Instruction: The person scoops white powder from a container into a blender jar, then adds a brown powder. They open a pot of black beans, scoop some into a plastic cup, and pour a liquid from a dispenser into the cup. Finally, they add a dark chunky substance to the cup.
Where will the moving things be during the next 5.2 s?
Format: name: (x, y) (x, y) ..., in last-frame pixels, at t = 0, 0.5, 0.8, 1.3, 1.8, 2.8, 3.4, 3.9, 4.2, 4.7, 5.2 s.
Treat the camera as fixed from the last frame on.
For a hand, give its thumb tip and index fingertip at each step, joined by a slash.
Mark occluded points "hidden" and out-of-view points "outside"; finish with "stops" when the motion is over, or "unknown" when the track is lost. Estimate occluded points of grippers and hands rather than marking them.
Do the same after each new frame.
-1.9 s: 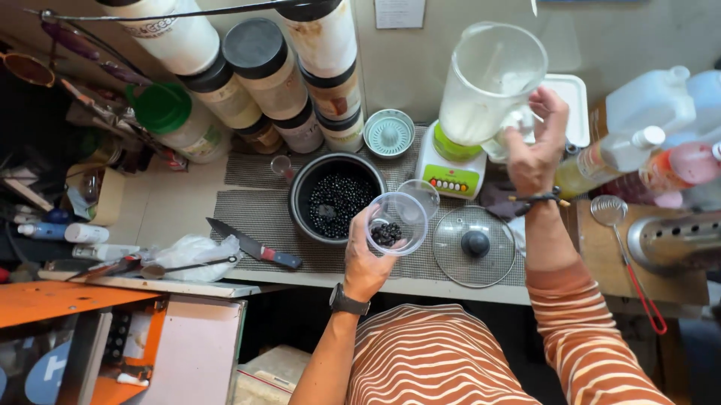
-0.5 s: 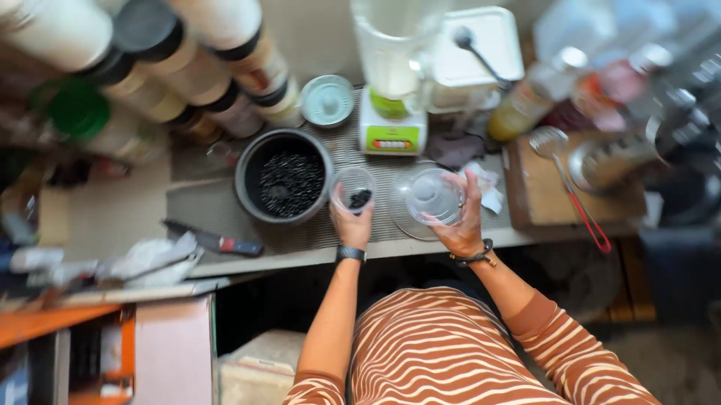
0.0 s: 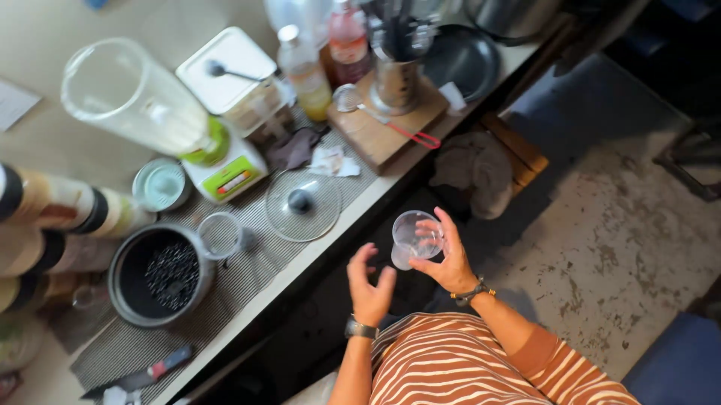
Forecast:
clear plastic cup without pearls: (415, 240) (577, 215) (636, 156) (615, 63) (597, 36) outside outside outside outside outside (630, 17)
left hand: (390, 269)/(369, 246) (570, 244)/(555, 209) (621, 164)/(613, 136) outside outside outside outside outside outside outside (656, 94)/(623, 104)
right hand: (412, 264)/(438, 210) (557, 243)/(563, 206) (619, 179)/(625, 149) (603, 93)/(602, 66) (573, 55)/(566, 36) (608, 19)/outside (602, 24)/outside (606, 20)/outside (601, 23)/outside (608, 18)/outside (643, 44)/(600, 30)

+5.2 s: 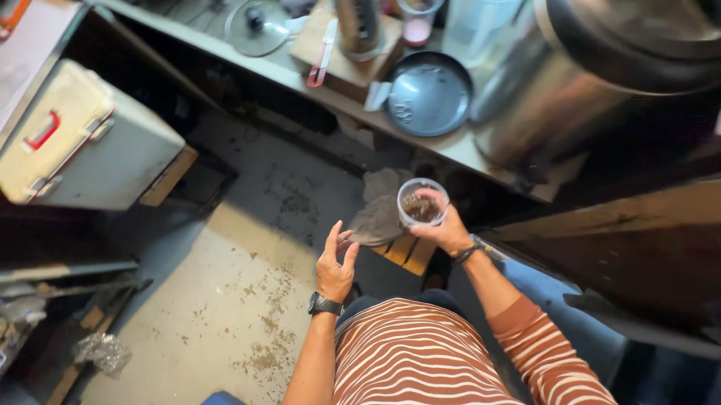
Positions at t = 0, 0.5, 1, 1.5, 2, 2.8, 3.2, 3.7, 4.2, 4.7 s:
clear plastic cup with black pearls: (202, 7) (202, 7) (202, 7) (202, 7) (202, 7) (202, 7) (202, 7) (202, 7) (202, 7) (212, 23)
clear plastic cup without pearls: (422, 204) (250, 69) (236, 76) outside outside outside outside outside outside (250, 25)
left hand: (356, 244)/(339, 221) (218, 260)/(195, 244) (187, 192)/(173, 177) (145, 19)/(125, 0) (137, 8)/(143, 14) outside outside outside outside (204, 25)/outside
right hand: (414, 233)/(418, 196) (221, 104)/(189, 54) (206, 95)/(206, 56) outside outside outside outside outside outside (218, 22)/(243, 1)

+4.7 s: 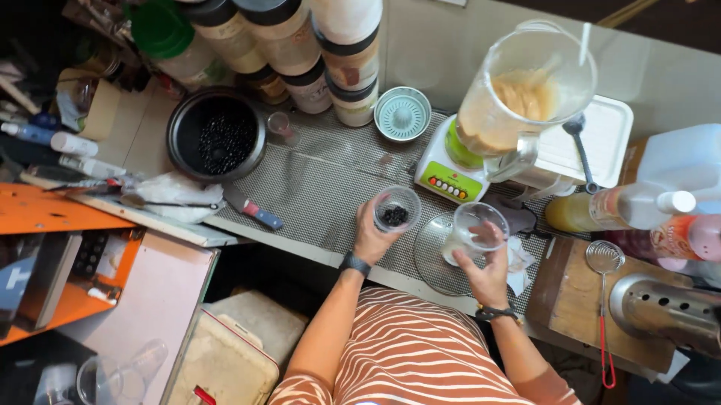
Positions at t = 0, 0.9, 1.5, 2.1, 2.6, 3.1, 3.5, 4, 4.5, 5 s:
clear plastic cup with black pearls: (395, 211) (368, 142) (368, 142) (368, 142) (368, 142) (368, 142) (347, 174) (343, 250) (344, 223) (338, 209)
clear plastic cup without pearls: (475, 234) (386, 197) (402, 193) stops
left hand: (404, 231)/(385, 193) (355, 295)/(331, 274) (293, 321)/(283, 299) outside outside (259, 370)/(252, 356) (308, 323)/(289, 307) (365, 276)/(332, 253) (357, 246)/(332, 213) (348, 230)/(322, 192)
right hand: (456, 253)/(486, 222) (377, 222)/(392, 185) (374, 266)/(374, 256) (281, 356)/(279, 340) (273, 364)/(271, 344) (349, 232)/(354, 203) (338, 220)/(340, 211) (449, 220)/(446, 197) (536, 192)/(578, 187) (547, 164)/(616, 125)

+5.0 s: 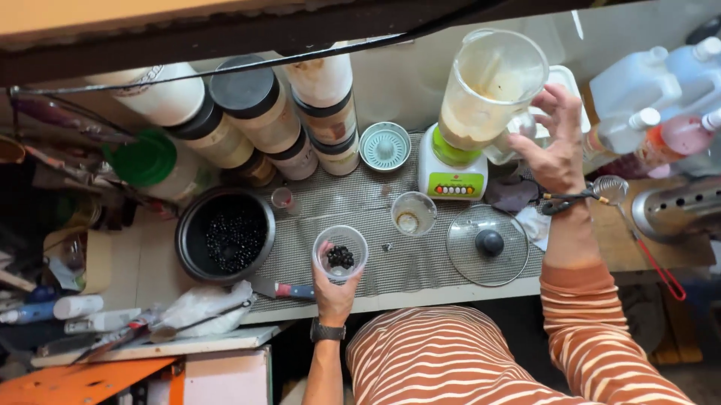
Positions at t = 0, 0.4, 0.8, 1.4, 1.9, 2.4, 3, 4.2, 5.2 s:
clear plastic cup with black pearls: (340, 253) (353, 235) (368, 234) (367, 237) (330, 267) (307, 310) (366, 303) outside outside
clear blender jar with green collar: (490, 94) (468, 101) (425, 199) (376, 214) (360, 182) (346, 198) (332, 201) stops
left hand: (362, 268)/(324, 242) (365, 250)/(322, 228) (366, 257)/(318, 235) (355, 263)/(304, 240) (334, 285)/(276, 261) (347, 316)/(313, 291) (399, 313)/(368, 282) outside outside
right hand: (509, 140)/(548, 90) (515, 120)/(522, 122) (474, 197)/(494, 175) (396, 239)/(426, 215) (434, 178)/(436, 168) (378, 221)/(386, 229) (440, 281)/(433, 277) outside outside

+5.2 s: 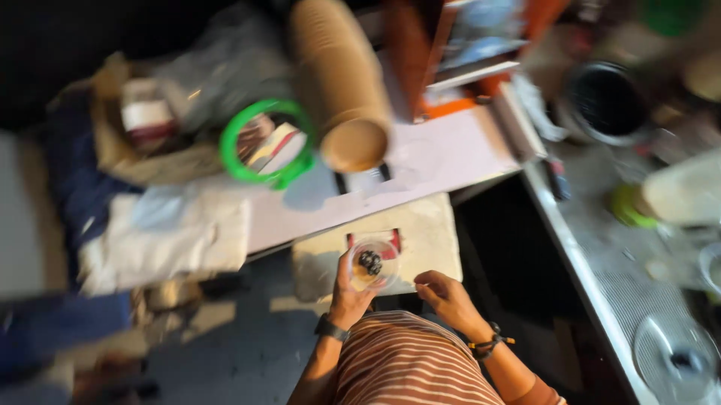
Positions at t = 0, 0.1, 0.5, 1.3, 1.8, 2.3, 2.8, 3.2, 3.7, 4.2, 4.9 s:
clear plastic cup with black pearls: (371, 264) (353, 278) (333, 304) (396, 283) (296, 349) outside outside outside outside outside outside
metal pot with white and dark chunky food: hidden hidden hidden hidden hidden hidden outside outside outside outside (67, 344)
left hand: (384, 281)/(357, 245) (368, 292)/(338, 261) (351, 321)/(320, 294) (406, 305)/(386, 267) (320, 363)/(272, 342) outside outside outside outside outside outside
right hand: (419, 288)/(416, 282) (408, 293)/(406, 287) (375, 293)/(376, 287) (457, 305)/(453, 297) (352, 337)/(347, 321) outside outside outside outside outside (225, 325)/(223, 298)

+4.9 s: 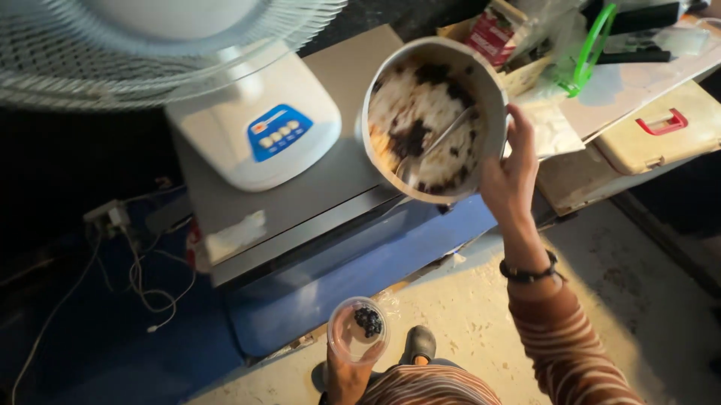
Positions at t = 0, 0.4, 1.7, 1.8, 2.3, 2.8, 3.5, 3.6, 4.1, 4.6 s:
clear plastic cup with black pearls: (358, 330) (362, 327) (265, 364) (264, 357) (302, 339) (444, 304) (673, 367) (712, 341) outside outside
metal pot with white and dark chunky food: (435, 120) (503, 250) (227, 225) (227, 225) (227, 225) hidden hidden hidden hidden hidden
metal spoon: (434, 146) (482, 261) (279, 213) (276, 215) (248, 218) (520, 301) outside outside outside outside
left hand: (384, 344)/(354, 308) (381, 340)/(364, 298) (300, 361)/(248, 345) (296, 362)/(242, 346) (326, 353)/(286, 315) (440, 334)/(435, 281) (667, 309)/(670, 325) (710, 284)/(707, 297) outside outside
right hand: (495, 151)/(511, 109) (533, 283)/(561, 244) (302, 190)/(283, 169) (294, 192)/(278, 181) (272, 199)/(265, 198) (539, 328)/(539, 316) outside outside outside outside

